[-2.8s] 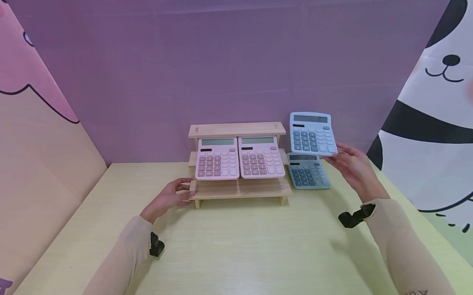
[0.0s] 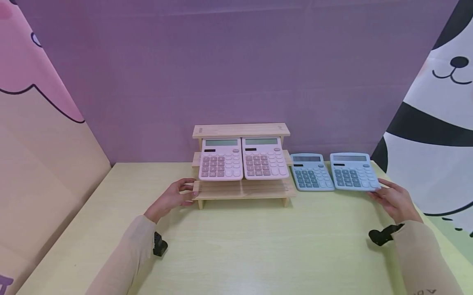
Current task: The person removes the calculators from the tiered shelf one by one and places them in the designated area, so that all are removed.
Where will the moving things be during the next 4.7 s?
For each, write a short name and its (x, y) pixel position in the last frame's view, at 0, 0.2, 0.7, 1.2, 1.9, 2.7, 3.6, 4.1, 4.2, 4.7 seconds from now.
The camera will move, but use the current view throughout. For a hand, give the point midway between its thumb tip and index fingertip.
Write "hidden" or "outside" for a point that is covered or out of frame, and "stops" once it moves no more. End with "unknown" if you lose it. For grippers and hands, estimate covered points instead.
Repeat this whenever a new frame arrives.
right hand: (377, 182) (378, 183) (378, 184) (375, 184) (373, 184) (372, 184) (370, 185) (372, 182) (373, 182) (365, 179)

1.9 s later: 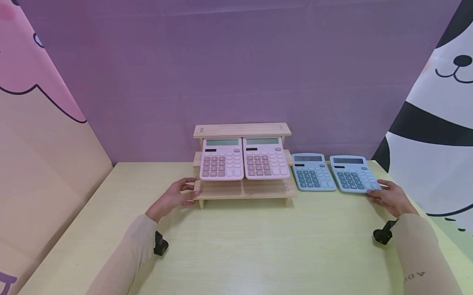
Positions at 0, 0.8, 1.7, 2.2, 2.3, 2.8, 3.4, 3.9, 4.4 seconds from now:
right hand: (375, 184) (374, 184) (372, 185) (374, 182) (375, 182) (367, 179) (352, 180) (334, 179) (319, 180)

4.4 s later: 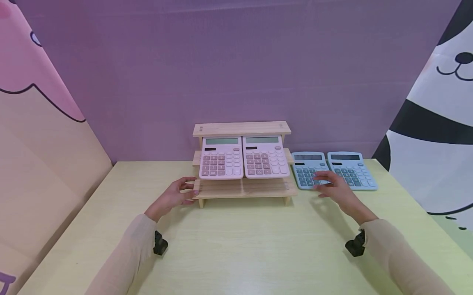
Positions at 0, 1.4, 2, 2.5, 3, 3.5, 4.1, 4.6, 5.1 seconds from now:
pink calculator: (265, 157) (265, 157) (265, 157) (265, 157) (266, 157) (267, 158) (271, 161) (274, 159) (283, 160)
right hand: (319, 179) (294, 168) (292, 167) (292, 168) (293, 168) (295, 170) (300, 171) (302, 171) (311, 171)

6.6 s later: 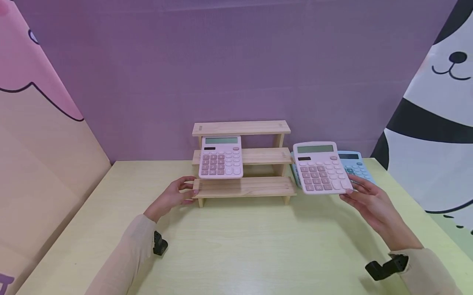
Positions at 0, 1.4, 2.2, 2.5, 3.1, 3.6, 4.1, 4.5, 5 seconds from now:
pink calculator: (321, 168) (324, 192) (325, 195) stops
right hand: (351, 181) (353, 202) (350, 206) stops

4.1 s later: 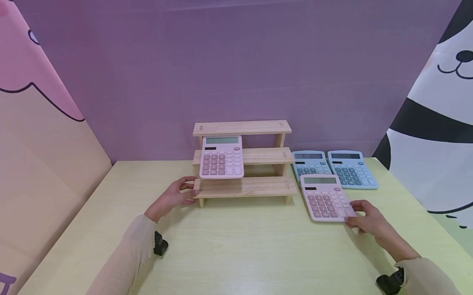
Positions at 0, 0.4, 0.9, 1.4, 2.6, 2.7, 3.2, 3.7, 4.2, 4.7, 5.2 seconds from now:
right hand: (353, 208) (352, 208) (353, 208) (354, 202) (308, 192) (305, 190) (286, 184) (269, 180) (256, 175) (250, 169) (250, 169)

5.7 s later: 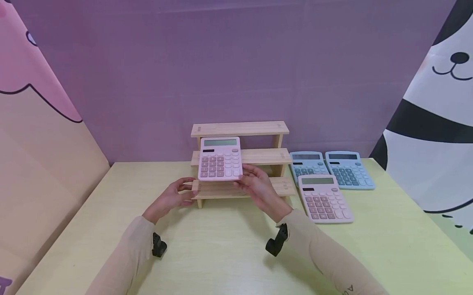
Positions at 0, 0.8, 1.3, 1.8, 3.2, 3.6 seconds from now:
pink calculator: (220, 159) (223, 161) (225, 160) (235, 159) (286, 162) (304, 164)
right hand: (249, 170) (252, 172) (255, 171) (265, 171) (313, 175) (331, 177)

